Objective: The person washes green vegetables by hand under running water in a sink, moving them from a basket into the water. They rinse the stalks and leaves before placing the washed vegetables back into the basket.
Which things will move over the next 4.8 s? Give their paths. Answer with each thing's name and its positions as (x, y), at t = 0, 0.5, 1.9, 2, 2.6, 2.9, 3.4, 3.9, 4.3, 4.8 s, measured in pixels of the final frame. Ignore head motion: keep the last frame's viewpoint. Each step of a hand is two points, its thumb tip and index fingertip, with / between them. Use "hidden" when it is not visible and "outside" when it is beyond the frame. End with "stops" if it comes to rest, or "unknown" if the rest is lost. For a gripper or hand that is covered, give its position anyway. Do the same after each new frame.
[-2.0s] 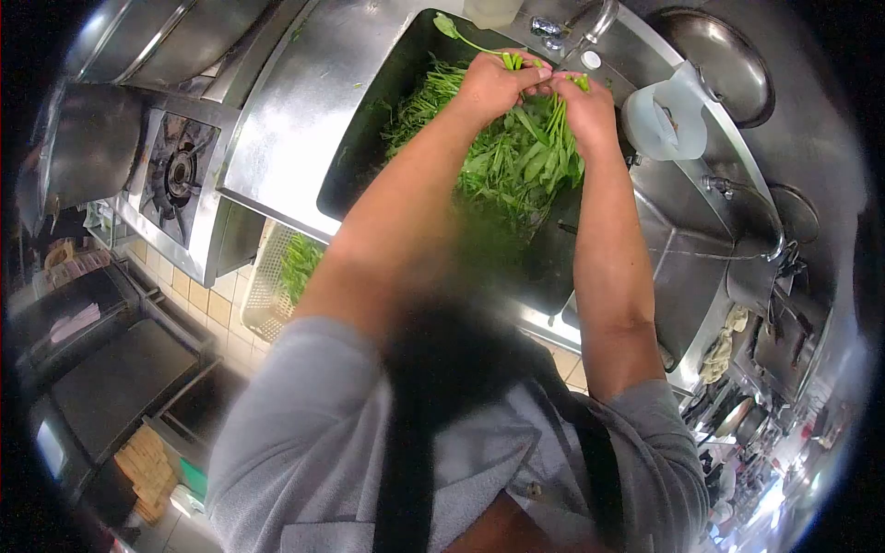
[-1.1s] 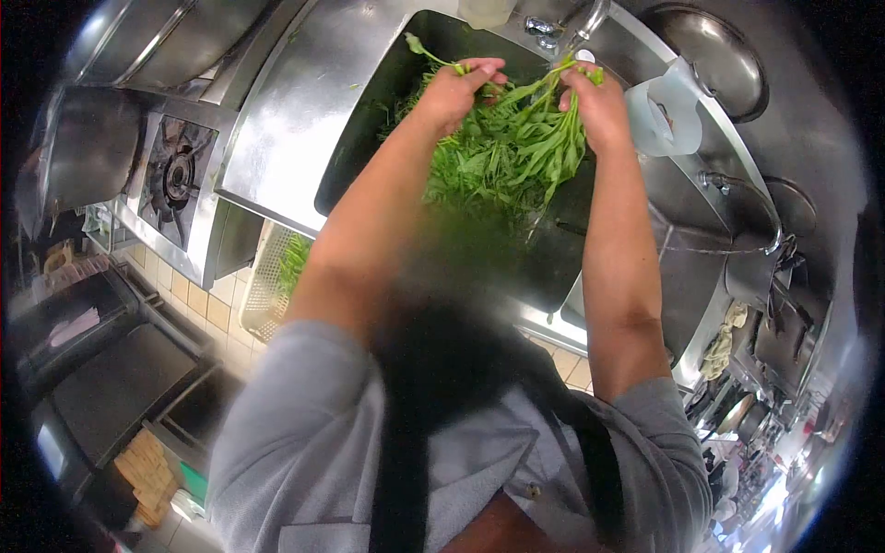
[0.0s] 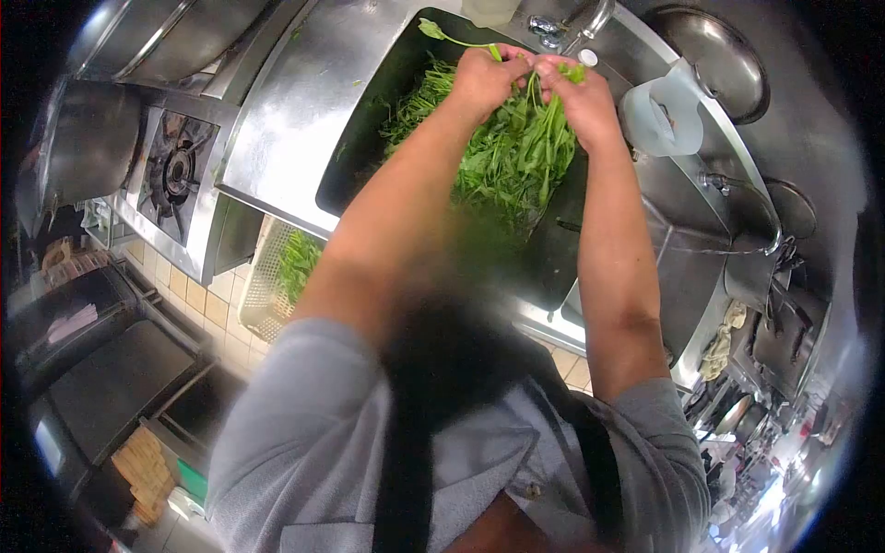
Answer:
bunch of leafy green stalks: (549, 131) (544, 131) (565, 126) (580, 123) (600, 130) (597, 132) (574, 131) (553, 113) (523, 170) (273, 279)
single leafy green stalk: (467, 44) (462, 57) (512, 69) (527, 68) hidden hidden hidden hidden hidden hidden
left hand: (535, 58)/(532, 63) (527, 62)/(525, 67) (498, 32)/(538, 48) (498, 32)/(536, 47) (503, 169)/(473, 160) (592, 92)/(581, 96) (563, 79)/(556, 75) (464, 162)/(444, 146) (536, 186)/(516, 139) (274, 263)/(256, 258)
right hand: (548, 63)/(548, 59) (546, 65)/(543, 66) (606, 71)/(593, 66) (628, 77)/(616, 71) (654, 82)/(646, 78) (635, 80)/(625, 77) (569, 58)/(571, 62) (572, 68)/(577, 69) (542, 119)/(538, 116) (532, 176)/(528, 167)

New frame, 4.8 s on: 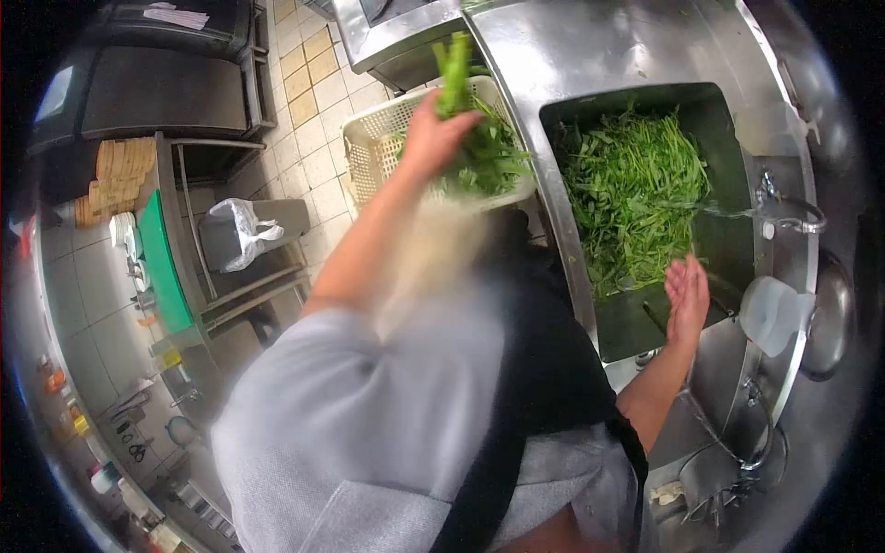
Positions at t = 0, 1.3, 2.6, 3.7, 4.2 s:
left hand: (481, 112)/(457, 93) (613, 85)/(602, 38) (618, 88)/(613, 39) unknown
right hand: (693, 263)/(688, 254) (735, 144)/(732, 142) (676, 147)/(688, 138) (688, 151)/(692, 147) (665, 155)/(681, 139)

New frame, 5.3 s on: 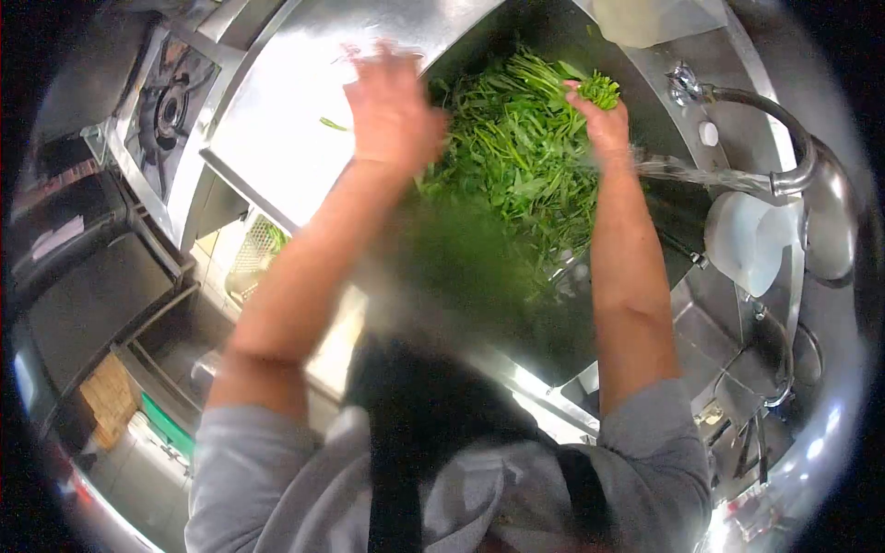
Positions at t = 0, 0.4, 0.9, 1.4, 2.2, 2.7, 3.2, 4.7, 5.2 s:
bunch of leafy green stalks: (574, 118) (603, 159) (650, 229) (631, 208) (668, 254) (687, 256) (693, 266) (689, 297) (683, 295)
left hand: (433, 106)/(412, 51) (529, 114)/(559, 89) (568, 121)/(571, 73) (686, 220)/(630, 151) (672, 205)/(676, 146) (676, 216)/(667, 142) (683, 226)/(694, 199) (702, 232)/(704, 218) (727, 243)/(706, 180)
right hand: (570, 91)/(569, 82) (591, 133)/(599, 123) (663, 208)/(668, 198) (670, 135)/(663, 125) (661, 287)/(679, 242) (682, 285)/(702, 244) (681, 299)/(698, 256) (670, 333)/(684, 290) (673, 331)/(685, 292)

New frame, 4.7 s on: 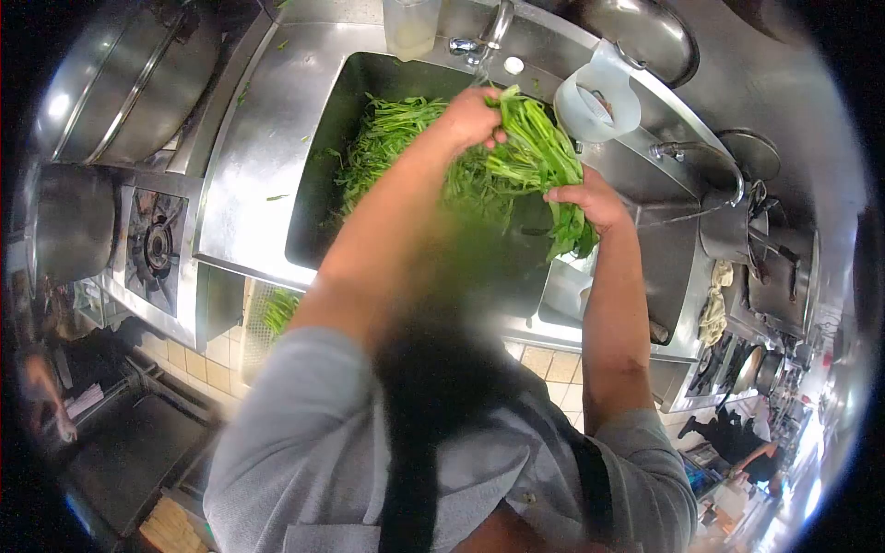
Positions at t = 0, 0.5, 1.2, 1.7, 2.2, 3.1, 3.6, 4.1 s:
bunch of leafy green stalks: (545, 160) (549, 167) (557, 176) (562, 175) (561, 173) (575, 178) (579, 177) (571, 177)
left hand: (506, 113)/(508, 107) (526, 104)/(500, 88) (518, 111)/(506, 102) (500, 90)/(484, 77) (523, 126)/(507, 112) (512, 128)/(510, 111) (538, 144)/(547, 124) (533, 116)/(531, 107)
right hand: (553, 193)/(547, 163) (561, 194)/(555, 166) (573, 200)/(566, 174) (576, 198)/(570, 173) (573, 195)/(568, 167) (584, 203)/(576, 176) (590, 204)/(579, 179) (584, 207)/(570, 179)

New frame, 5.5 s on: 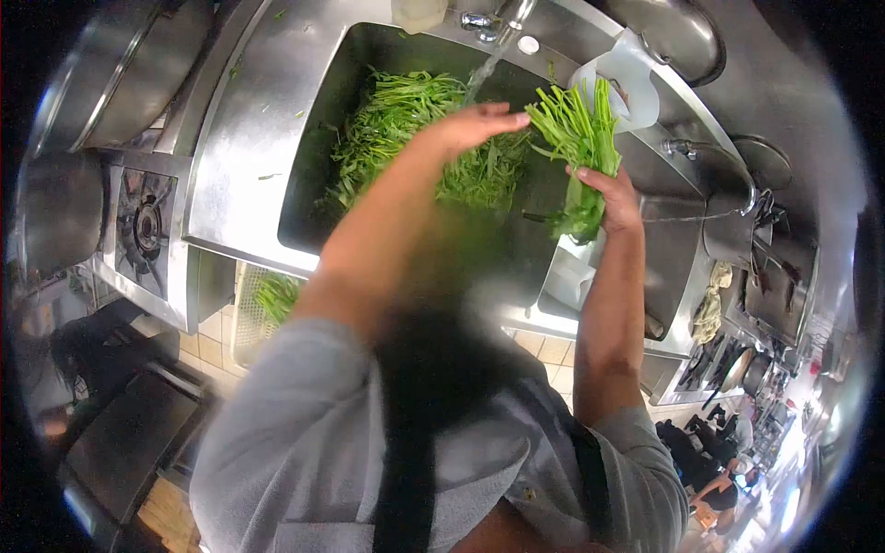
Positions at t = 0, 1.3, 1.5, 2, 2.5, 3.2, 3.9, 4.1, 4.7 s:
bunch of leafy green stalks: (585, 149) (450, 112) (441, 112) (444, 113) (446, 114) (420, 117) (431, 119) (428, 122) (446, 97)
small bunch of leafy green stalks: hidden hidden (488, 104) (500, 111) (488, 117) (492, 88) (484, 123) (489, 115) (499, 109)
left hand: (529, 116)/(504, 109) (462, 83)/(454, 69) (454, 84)/(448, 73) (457, 85)/(447, 73) (459, 82)/(445, 71) (438, 87)/(431, 83) (461, 94)/(450, 81) (450, 91)/(441, 81) (478, 58)/(475, 40)
right hand: (583, 166)/(580, 145) (497, 45)/(487, 44) (481, 39)/(474, 46) (463, 51)/(473, 56) (449, 56)/(459, 61) (527, 21)/(511, 30) (456, 62)/(454, 62) (479, 53)/(473, 54) (480, 40)/(484, 43)

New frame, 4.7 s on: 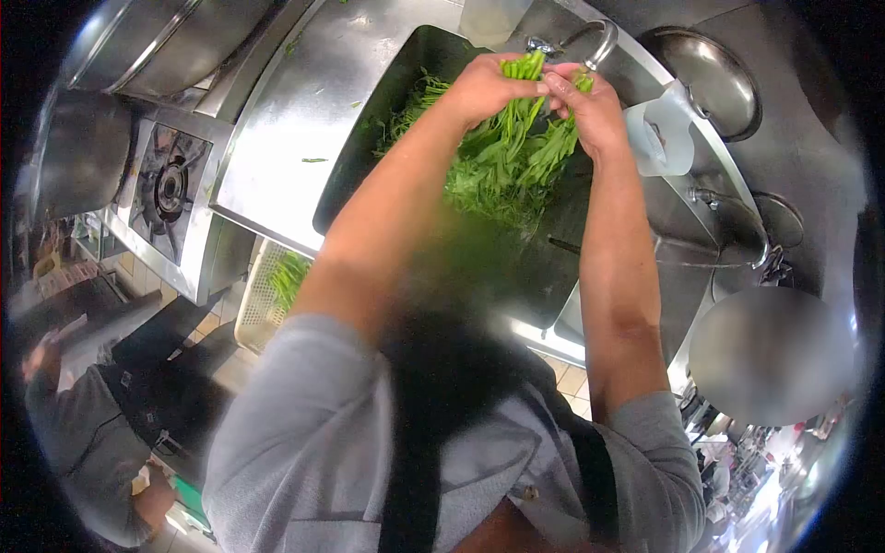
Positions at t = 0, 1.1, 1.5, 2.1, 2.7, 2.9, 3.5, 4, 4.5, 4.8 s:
bunch of leafy green stalks: (512, 118) (504, 135) (508, 140) (489, 140) (519, 112) (512, 113) (507, 123) (495, 132) (504, 143) (474, 153)
small bunch of leafy green stalks: (557, 138) (562, 156) (562, 162) (547, 145) (556, 144) (562, 154) (546, 150) (570, 150) (555, 146) (569, 134)
left hand: (550, 88)/(547, 69) (532, 105)/(524, 95) (534, 114)/(525, 104) (520, 114)/(509, 107) (553, 81)/(549, 67) (547, 83)/(538, 71) (537, 88)/(520, 80) (523, 102)/(511, 98) (537, 123)/(531, 112) (487, 142)/(480, 132)
right hand: (552, 71)/(552, 73) (571, 80)/(567, 87) (544, 83)/(545, 83) (556, 80)/(550, 83) (558, 74)/(550, 75) (555, 87)/(547, 89) (543, 95)/(548, 90) (578, 78)/(578, 81) (553, 84)/(550, 80) (598, 71)/(590, 69)

